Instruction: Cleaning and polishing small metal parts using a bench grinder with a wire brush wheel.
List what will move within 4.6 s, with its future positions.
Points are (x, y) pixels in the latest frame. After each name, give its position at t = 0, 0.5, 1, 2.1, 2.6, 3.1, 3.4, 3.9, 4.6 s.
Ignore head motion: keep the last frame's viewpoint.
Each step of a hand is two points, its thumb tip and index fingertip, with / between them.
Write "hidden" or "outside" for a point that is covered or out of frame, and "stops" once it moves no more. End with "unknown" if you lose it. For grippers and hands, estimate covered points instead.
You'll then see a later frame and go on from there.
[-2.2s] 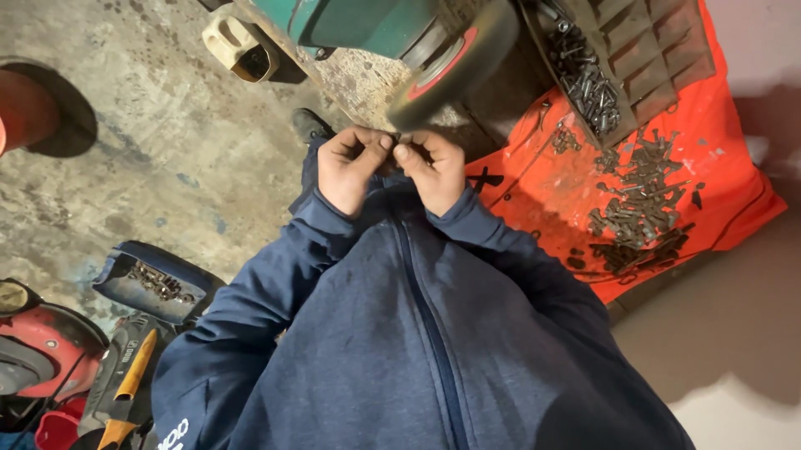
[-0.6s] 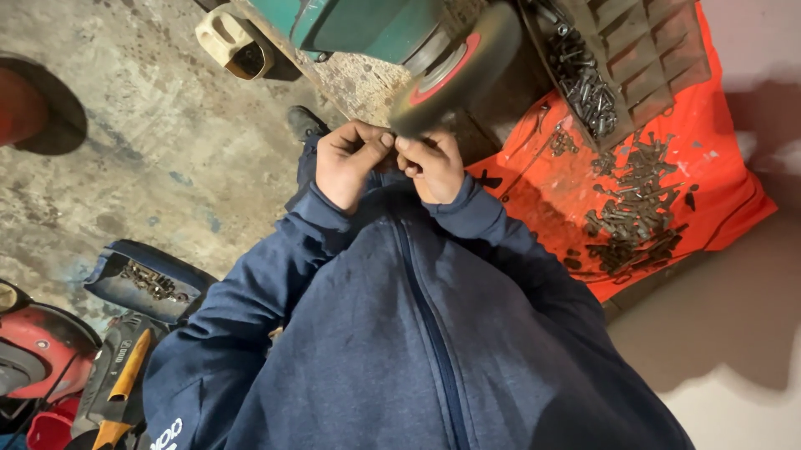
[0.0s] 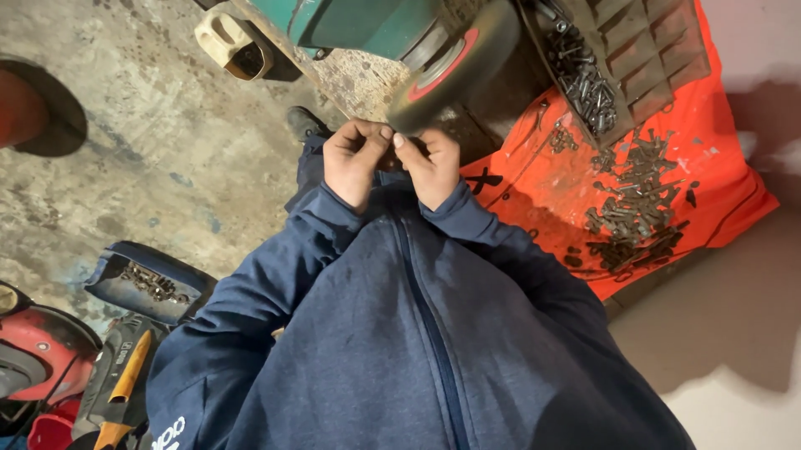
left hand: (383, 132)/(387, 135) (391, 135)/(396, 136) (386, 142)/(392, 138) (389, 135)/(390, 140) (389, 148)/(389, 148) (392, 154)/(394, 138) (393, 152)/(397, 144) (393, 144)/(396, 143) (397, 136)/(400, 137)
right hand: (398, 140)/(399, 146) (408, 133)/(405, 135) (404, 139)/(402, 141) (407, 136)/(404, 140) (412, 138)/(408, 149) (408, 142)/(405, 150) (409, 145)/(402, 150) (412, 138)/(412, 143) (413, 130)/(411, 137)

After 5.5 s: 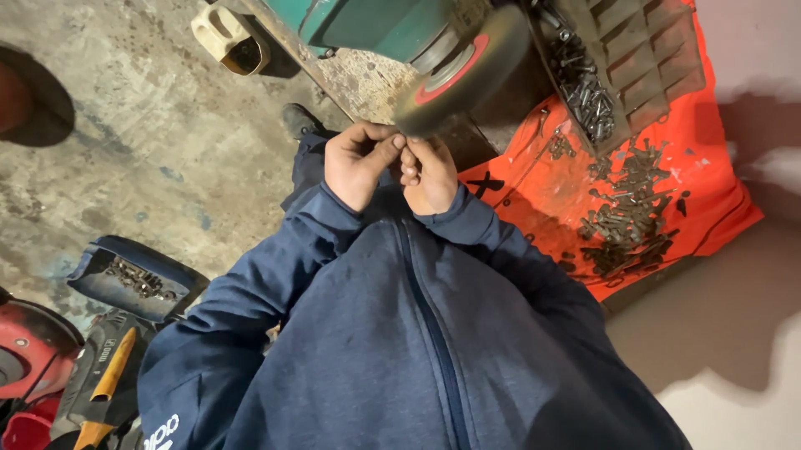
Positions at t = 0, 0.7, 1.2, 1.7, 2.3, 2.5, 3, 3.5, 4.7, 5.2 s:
small metal nut: (404, 136) (408, 139) (396, 143) (388, 150) (397, 145) (399, 145) (400, 142) (403, 140) hidden hidden
left hand: (396, 140)/(399, 137) (401, 138)/(398, 142) (389, 151)/(392, 141) (387, 155)/(378, 153) (392, 152)/(398, 139) (395, 152)/(399, 147) (393, 147)/(395, 152) (395, 138)/(396, 144) (406, 196)/(410, 190) (453, 185)/(467, 169)
right hand: (414, 135)/(411, 142) (419, 135)/(415, 141) (407, 147)/(406, 152) (397, 154)/(400, 139) (407, 145)/(402, 152) (411, 144)/(407, 153) (411, 143)/(404, 150) (413, 140)/(408, 141) (615, 125)/(617, 127) (575, 160)/(573, 163)

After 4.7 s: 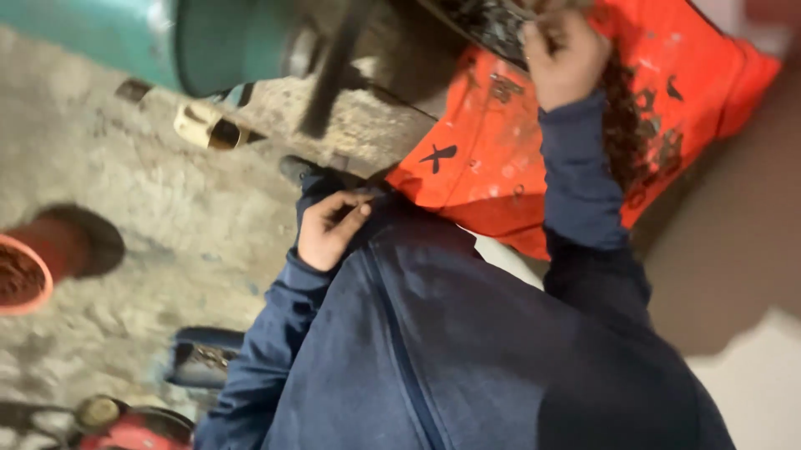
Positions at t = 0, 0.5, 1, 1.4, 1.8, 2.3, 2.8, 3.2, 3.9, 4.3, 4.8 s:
small metal nut: hidden hidden hidden (474, 65) (472, 145) (444, 127) hidden hidden hidden hidden hidden
small metal nut: hidden hidden hidden hidden hidden hidden hidden hidden (459, 90) (459, 90) (450, 103)
left hand: (366, 208)/(370, 200) (405, 176)/(408, 155) (393, 174)/(400, 153) (401, 184)/(399, 165) (470, 159)/(479, 134) (443, 133)/(444, 121) (450, 64)/(443, 53) (385, 163)/(388, 150) stops
right hand: (536, 25)/(541, 24) (528, 77)/(531, 80) (469, 61)/(472, 53) (472, 66)/(475, 62) (482, 147)/(472, 141) (453, 140)/(449, 139) (461, 139)/(457, 133) (451, 93)/(447, 68) (458, 106)/(456, 85) (458, 99)/(455, 86) (441, 112)/(453, 96)

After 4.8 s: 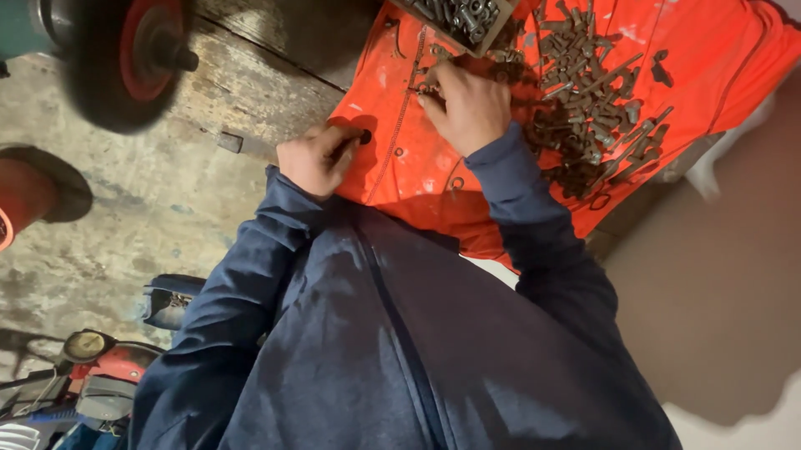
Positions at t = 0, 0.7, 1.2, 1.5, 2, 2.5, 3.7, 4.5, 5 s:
small metal nut: (424, 89) (389, 131) (297, 168) (248, 141) (220, 145) (232, 140) (238, 142) (224, 169) (221, 157)
left hand: (354, 146)/(354, 136) (358, 150)/(359, 130) (297, 170)/(303, 160) (270, 171)/(262, 142) (257, 178)/(237, 148) (258, 167)/(242, 135) (261, 161)/(256, 135) (247, 169)/(248, 170) (232, 167)/(233, 157)
right hand: (420, 95)/(434, 78) (394, 131)/(391, 130) (320, 159)/(317, 165) (275, 133)/(279, 142) (254, 134)/(255, 140) (261, 123)/(264, 131) (266, 123)/(262, 122) (256, 163)/(253, 152) (266, 142)/(263, 145)

